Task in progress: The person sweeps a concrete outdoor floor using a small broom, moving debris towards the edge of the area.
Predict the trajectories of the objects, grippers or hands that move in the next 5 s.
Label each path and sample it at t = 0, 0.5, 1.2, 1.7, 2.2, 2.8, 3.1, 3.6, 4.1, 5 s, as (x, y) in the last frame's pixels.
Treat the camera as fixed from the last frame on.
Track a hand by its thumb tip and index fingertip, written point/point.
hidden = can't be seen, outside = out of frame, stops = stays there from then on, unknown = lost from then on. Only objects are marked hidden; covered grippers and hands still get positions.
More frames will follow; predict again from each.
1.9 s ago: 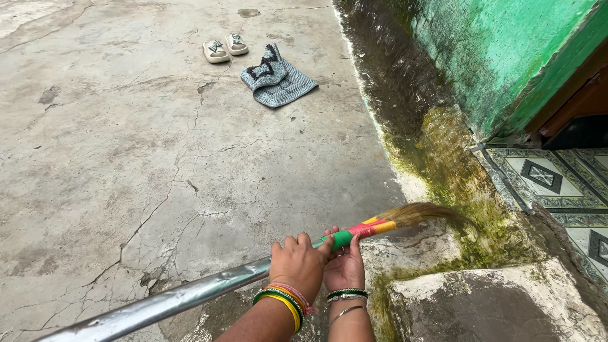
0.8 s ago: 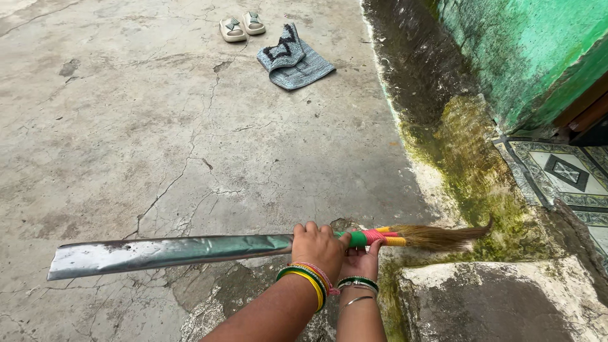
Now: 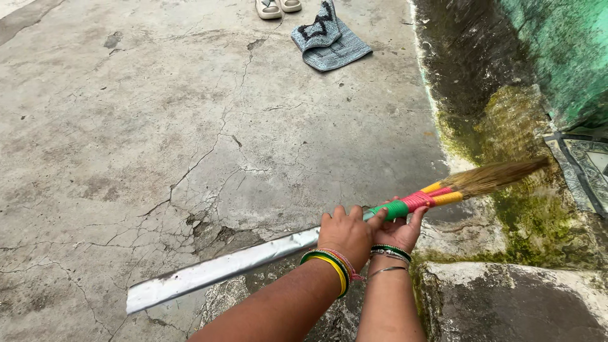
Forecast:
grass broom with metal handle: (383, 212) (376, 223) (359, 233) (319, 238) (301, 240) (322, 241) (365, 229) (389, 250) (386, 251) (374, 245)
left hand: (367, 235)/(384, 211) (363, 248)/(380, 224) (339, 243)/(362, 227) (292, 245)/(316, 229) (275, 245)/(299, 233) (295, 254)/(318, 236) (334, 255)/(358, 226) (371, 270)/(381, 247) (363, 265)/(377, 244) (358, 257)/(363, 244)
right hand: (426, 209)/(397, 203) (421, 222)/(395, 211) (403, 238)/(378, 226) (359, 237)/(341, 233) (342, 237)/(320, 235) (361, 234)/(341, 234) (415, 221)/(389, 213) (428, 243)/(406, 239) (421, 237)/(401, 239) (397, 229)/(389, 232)

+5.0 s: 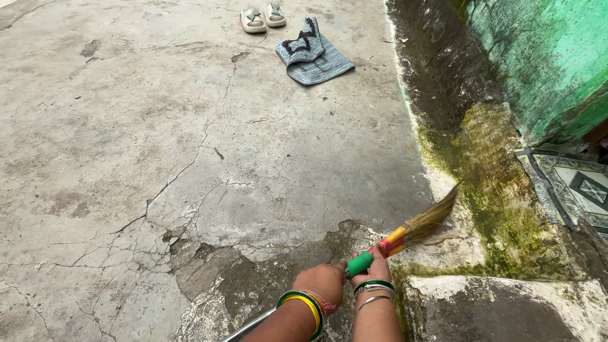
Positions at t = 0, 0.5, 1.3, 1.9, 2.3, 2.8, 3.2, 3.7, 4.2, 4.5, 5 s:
grass broom with metal handle: (356, 266) (367, 287) (371, 279) (372, 260) (392, 267) (387, 248) (398, 254) (403, 238) (421, 220) (426, 210) (424, 203)
left hand: (340, 282)/(345, 268) (356, 299)/(360, 280) (341, 315)/(341, 296) (343, 302)/(346, 278) (362, 305)/(363, 281) (360, 294)/(358, 272) (375, 298)/(371, 276) (390, 279)/(380, 263) (409, 269)/(401, 253) (413, 263)/(403, 238) (414, 251)/(403, 231)
right hand: (379, 248)/(371, 251) (395, 278)/(373, 273) (388, 264)/(379, 267) (383, 261)/(362, 260) (397, 265)/(382, 265) (390, 251)/(378, 251) (402, 258)/(386, 263) (403, 245)/(389, 249) (420, 235)/(406, 237) (423, 230)/(407, 232) (421, 218)/(411, 221)

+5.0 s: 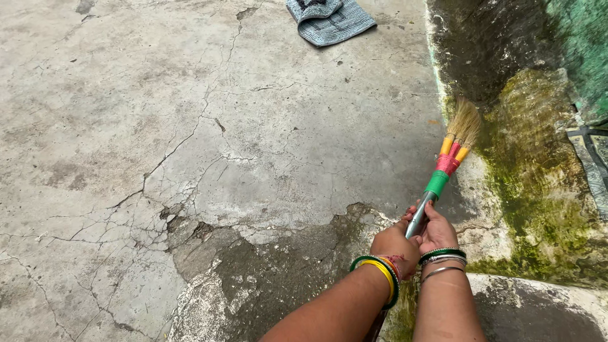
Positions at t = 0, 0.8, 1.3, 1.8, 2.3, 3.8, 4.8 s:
grass broom with metal handle: (435, 186) (425, 200) (416, 192) (385, 193) (392, 211) (335, 236) (328, 257)
left hand: (420, 240)/(409, 217) (405, 245)/(397, 224) (405, 254)/(393, 236) (381, 249)/(376, 240) (376, 266)/(367, 244) (302, 300)/(301, 280) (279, 318)/(285, 295)
right hand: (431, 201)/(420, 204) (421, 209)/(410, 216) (417, 210)/(407, 215) (385, 208)/(376, 217) (389, 221)/(379, 227) (340, 238)/(326, 245) (329, 252)/(312, 257)

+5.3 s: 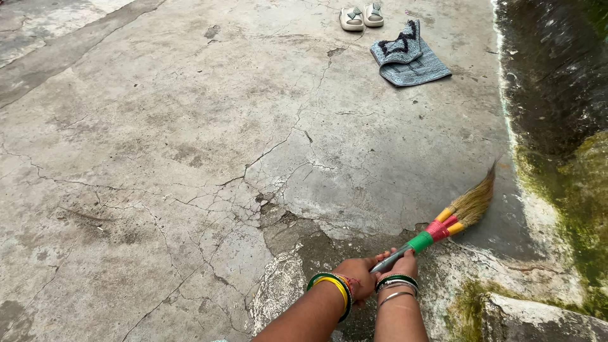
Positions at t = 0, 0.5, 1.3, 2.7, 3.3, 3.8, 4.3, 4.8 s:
grass broom with metal handle: (418, 244) (385, 231) (456, 216) (474, 208) (460, 216) (422, 203) (414, 213) (426, 224)
left hand: (377, 278)/(379, 261) (360, 278)/(357, 263) (426, 255)/(420, 240) (456, 241)/(451, 235) (443, 251)/(434, 234) (414, 250)/(407, 242) (403, 254)/(398, 248) (408, 268)/(399, 250)
right hand: (412, 251)/(393, 251) (382, 239)/(366, 245) (448, 226)/(431, 229) (472, 225)/(455, 222) (454, 230)/(438, 230) (420, 221)/(406, 224) (411, 227)/(398, 231) (420, 236)/(404, 237)

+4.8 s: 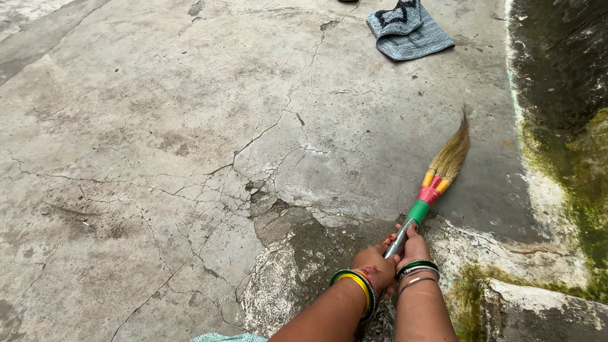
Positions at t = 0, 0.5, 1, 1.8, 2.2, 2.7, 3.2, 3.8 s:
grass broom with metal handle: (417, 214) (415, 216) (395, 210) (370, 237) (359, 221) (366, 216) (425, 210) (433, 193)
left hand: (396, 261)/(388, 242) (394, 262)/(387, 243) (367, 267)/(360, 247) (334, 284)/(333, 274) (334, 275)/(331, 263) (352, 270)/(350, 263) (406, 249)/(401, 236) (418, 239)/(406, 227)
right hand: (412, 225)/(396, 226) (413, 227)/(395, 227) (391, 225)/(372, 224) (365, 243)/(348, 242) (356, 230)/(341, 234) (363, 228)/(350, 233) (419, 220)/(402, 215) (427, 209)/(411, 210)

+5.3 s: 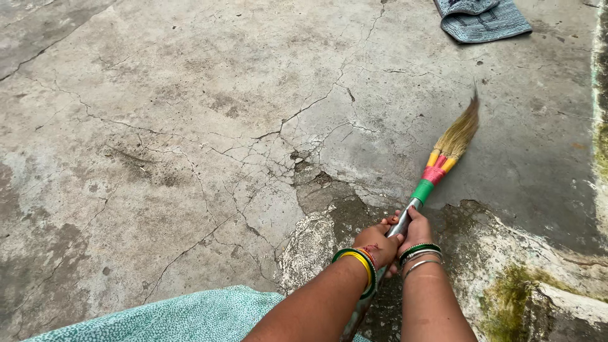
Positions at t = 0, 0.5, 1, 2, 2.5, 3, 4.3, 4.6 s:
grass broom with metal handle: (422, 192) (442, 197) (417, 193) (400, 190) (421, 198) (415, 172) (385, 166) (390, 190)
left hand: (403, 238)/(397, 227) (400, 244)/(397, 231) (386, 239)/(384, 234) (371, 230)/(374, 237) (389, 235)/(384, 230) (393, 226)/(383, 215) (376, 222)/(362, 208) (369, 238)/(359, 224)
right hand: (409, 203)/(397, 211) (427, 207)/(403, 209) (409, 205)/(386, 212) (390, 199)/(373, 210) (409, 206)/(393, 209) (404, 195)/(391, 195) (383, 191)/(367, 194) (382, 208)/(369, 210)

